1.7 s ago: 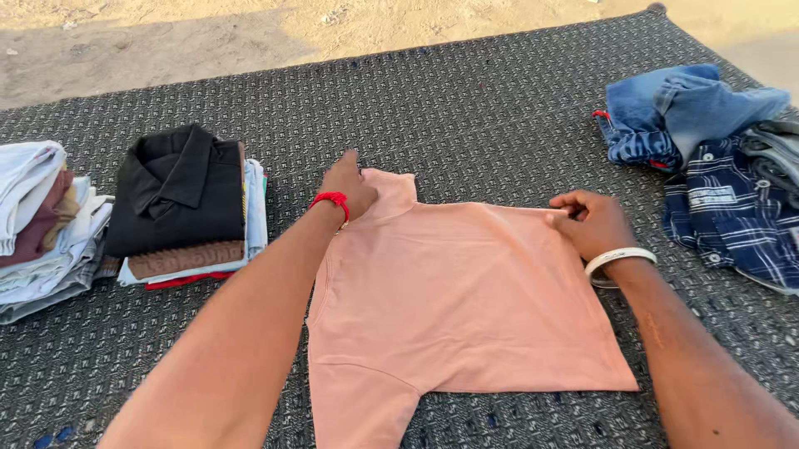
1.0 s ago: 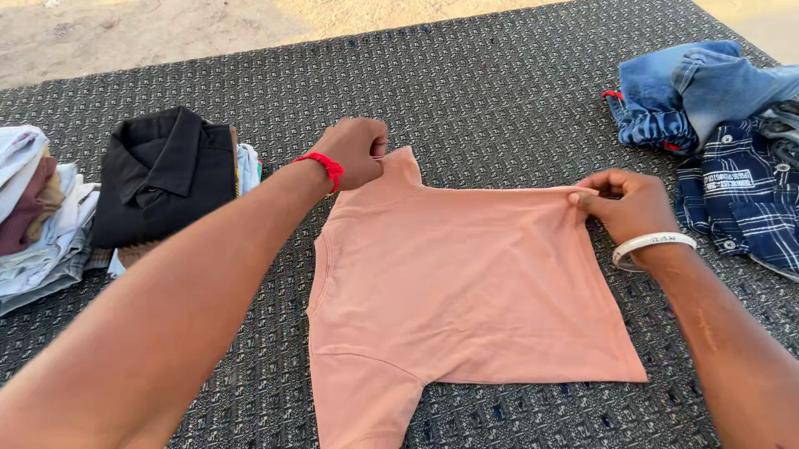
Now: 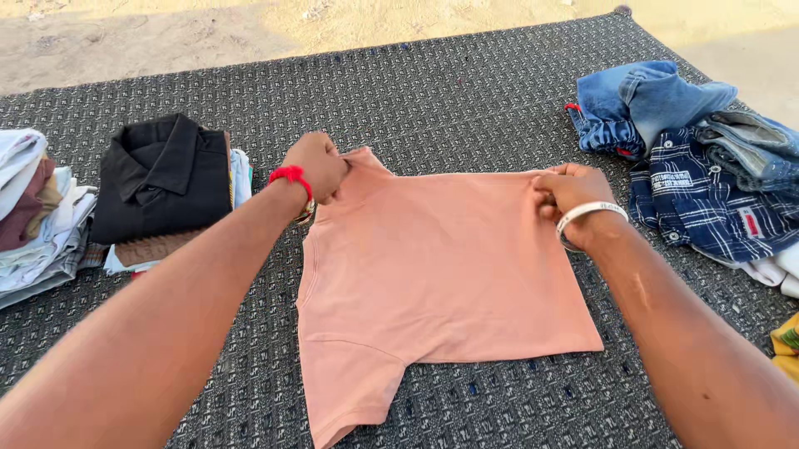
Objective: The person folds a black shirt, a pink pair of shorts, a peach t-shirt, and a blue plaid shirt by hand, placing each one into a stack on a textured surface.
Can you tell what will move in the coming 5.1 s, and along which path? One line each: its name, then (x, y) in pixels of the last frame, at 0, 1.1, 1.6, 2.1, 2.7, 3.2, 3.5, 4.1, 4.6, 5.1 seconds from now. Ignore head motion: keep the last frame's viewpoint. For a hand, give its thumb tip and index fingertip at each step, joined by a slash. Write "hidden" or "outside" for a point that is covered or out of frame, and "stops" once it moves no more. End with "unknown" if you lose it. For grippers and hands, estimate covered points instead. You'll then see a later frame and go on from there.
peach t-shirt: (439, 268) (443, 224) (438, 246) (435, 252) (422, 162) (422, 196) (428, 243) (427, 261) (437, 261) (438, 266)
left hand: (339, 159)/(335, 165) (380, 229)/(372, 215) (372, 248)/(358, 254) (362, 326)/(354, 316) (339, 128)/(329, 113) (326, 290)/(332, 279) (322, 372)/(331, 353) (385, 329)/(365, 320) (419, 286)/(389, 239) (376, 185)/(378, 180)
right hand: (537, 179)/(538, 181) (521, 231)/(529, 214) (516, 311)/(500, 293) (509, 316)/(507, 270) (536, 173)/(521, 164) (562, 233)/(526, 196) (564, 284)/(529, 246) (554, 310)/(540, 287) (415, 239)/(440, 198) (410, 235)/(442, 194)

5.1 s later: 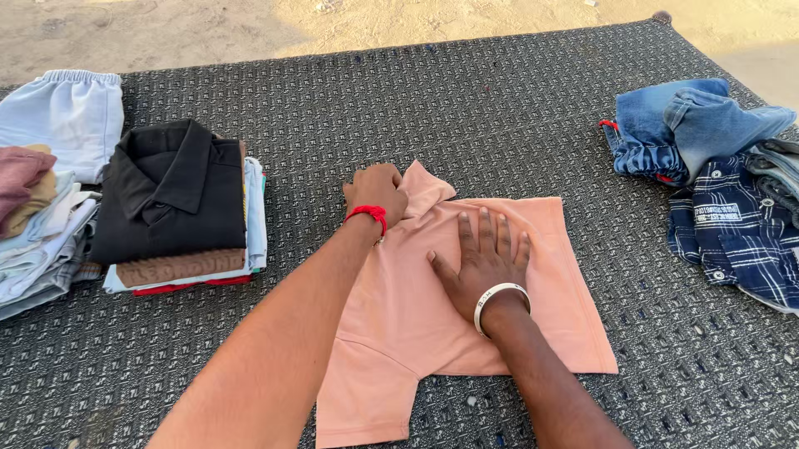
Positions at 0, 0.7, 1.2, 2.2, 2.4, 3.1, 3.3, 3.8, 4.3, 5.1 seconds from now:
peach t-shirt: (459, 289) (457, 290) (451, 278) (461, 282) (463, 283) (461, 302) (463, 304) (458, 302) (453, 299) (456, 308)
left hand: (395, 197)/(397, 191) (435, 263)/(406, 214) (387, 204)/(344, 172) (366, 172)/(375, 172) (371, 178)/(388, 177) (375, 241)/(370, 262) (371, 260)/(367, 248) (386, 243)/(369, 245) (404, 257)/(377, 216) (346, 429)/(357, 392)
right hand: (432, 256)/(468, 212) (444, 261)/(473, 212) (534, 207)/(541, 187) (560, 208)/(559, 200) (570, 205)/(573, 201) (569, 247)/(567, 245) (559, 261)/(559, 244) (539, 249)/(538, 228) (484, 258)/(521, 222) (578, 394)/(546, 322)

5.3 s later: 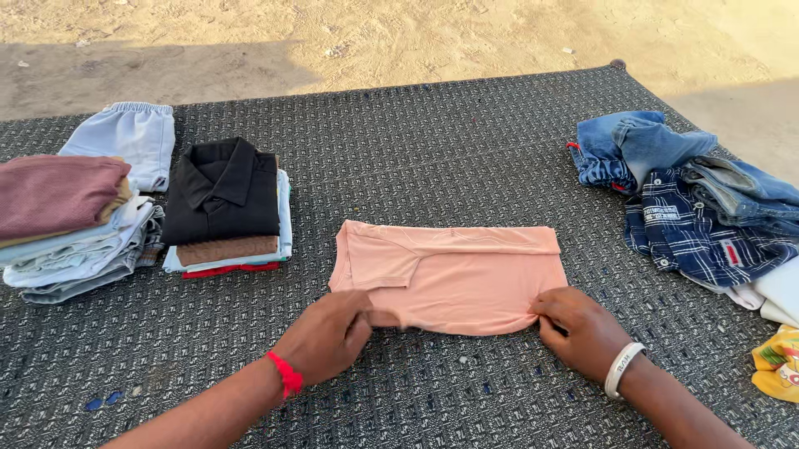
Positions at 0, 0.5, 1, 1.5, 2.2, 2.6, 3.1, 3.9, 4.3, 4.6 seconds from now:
peach t-shirt: (447, 279) (456, 268) (452, 264) (447, 265) (446, 265) (447, 268) (403, 261) (390, 274) (387, 275) (383, 267)
left hand: (363, 321)/(359, 320) (374, 257)/(366, 251) (359, 264)/(354, 227) (402, 266)/(392, 236) (404, 265)/(389, 232) (404, 265)/(389, 233) (402, 214)/(429, 222) (391, 253)/(383, 232) (372, 277)/(357, 243) (360, 274)/(346, 251)
right hand: (542, 321)/(535, 307) (551, 294)/(546, 282) (555, 274)/(565, 259) (420, 282)/(446, 246) (523, 244)/(559, 250) (539, 239)/(561, 247) (429, 193)/(438, 221) (385, 295)/(397, 245) (414, 272)/(444, 244) (421, 257)/(432, 251)

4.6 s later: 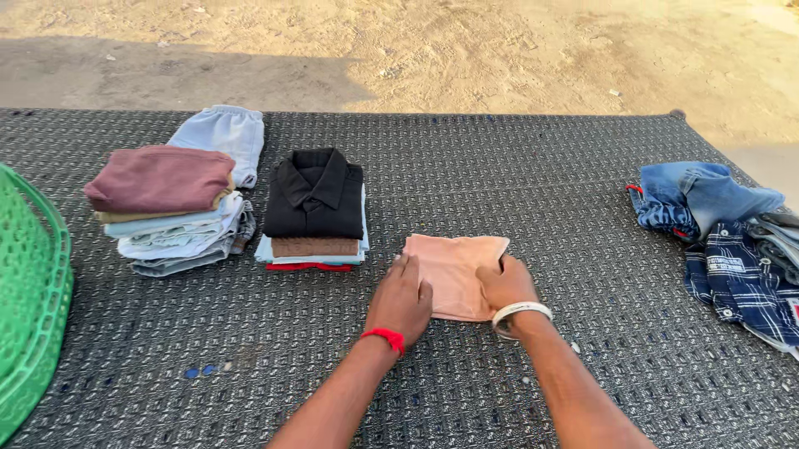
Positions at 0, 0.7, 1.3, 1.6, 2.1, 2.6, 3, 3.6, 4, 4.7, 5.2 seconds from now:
peach t-shirt: (454, 277) (319, 310) (334, 333) (337, 324) (353, 335) (367, 325) (314, 198) (311, 200) (318, 215) stops
black collared shirt: (315, 195) (315, 195) (315, 195) (315, 195) (315, 195) (322, 181) (250, 101) (266, 113) (307, 193) (318, 203) (307, 197)
left hand: (426, 281)/(411, 258) (293, 294)/(328, 283) (313, 334)/(336, 323) (312, 327)/(330, 308) (339, 244)/(320, 181) (334, 211)/(338, 170) (242, 127)/(239, 98) (275, 155)/(264, 107) (333, 246)/(335, 200) (310, 218)/(305, 190) (292, 212)/(276, 189)
right hand: (481, 271)/(489, 267) (398, 258)/(403, 252) (379, 306)/(350, 310) (386, 298)/(358, 301) (414, 303)/(376, 304) (424, 301)/(388, 297) (377, 181)/(350, 184) (363, 186)/(353, 185) (384, 179)/(379, 176) (319, 223)/(357, 183) (324, 218)/(363, 179)

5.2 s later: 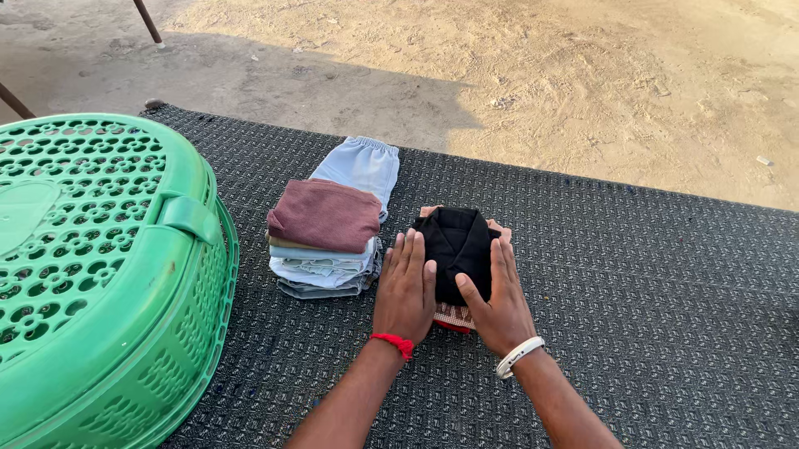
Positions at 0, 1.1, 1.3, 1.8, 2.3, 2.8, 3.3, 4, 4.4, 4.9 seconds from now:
black collared shirt: (454, 256) (477, 257) stops
blue plaid shirt: hidden outside outside outside (653, 414) (657, 417) (633, 402) (651, 326) (694, 287) (655, 374)
left hand: (431, 263)/(416, 235) (616, 399)/(624, 385) (634, 415)/(644, 409) (665, 428)/(662, 405) (550, 379)/(556, 374) (577, 407)/(518, 346) (553, 338)/(562, 338) (599, 223)/(584, 220) (553, 273)/(543, 273) (655, 355)/(606, 326)
right hand: (461, 275)/(502, 238) outside outside (767, 431)/(764, 436) (670, 445)/(666, 417) (659, 417)/(661, 399) (685, 436)/(683, 409) outside outside/(783, 412) outside

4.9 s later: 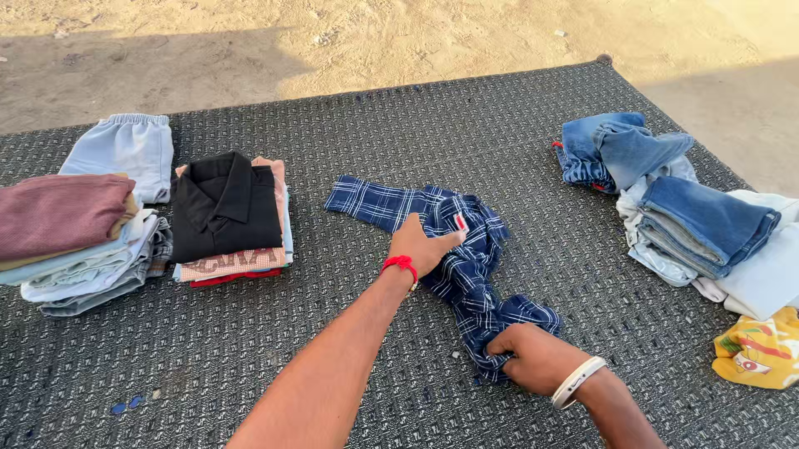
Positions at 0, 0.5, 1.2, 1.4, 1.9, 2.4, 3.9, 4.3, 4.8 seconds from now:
blue plaid shirt: (459, 256) (429, 273) (447, 108) (475, 161) (455, 266) (455, 278) (478, 143) (481, 140) (461, 295)
left hand: (455, 240)/(422, 230) (347, 247)/(366, 252) (374, 80)/(365, 66) (387, 185)/(393, 177) (383, 335)/(389, 310) (354, 383)/(312, 376) (386, 67)/(386, 68) (377, 134)/(376, 121) (365, 352)/(360, 337)
right hand: (510, 368)/(489, 358) (553, 333)/(538, 289) (628, 167)/(621, 109) (593, 231)/(570, 178) (551, 330)/(517, 289) (506, 307)/(499, 272) (596, 109)/(589, 106) (614, 166)/(614, 157) (583, 355)/(576, 351)

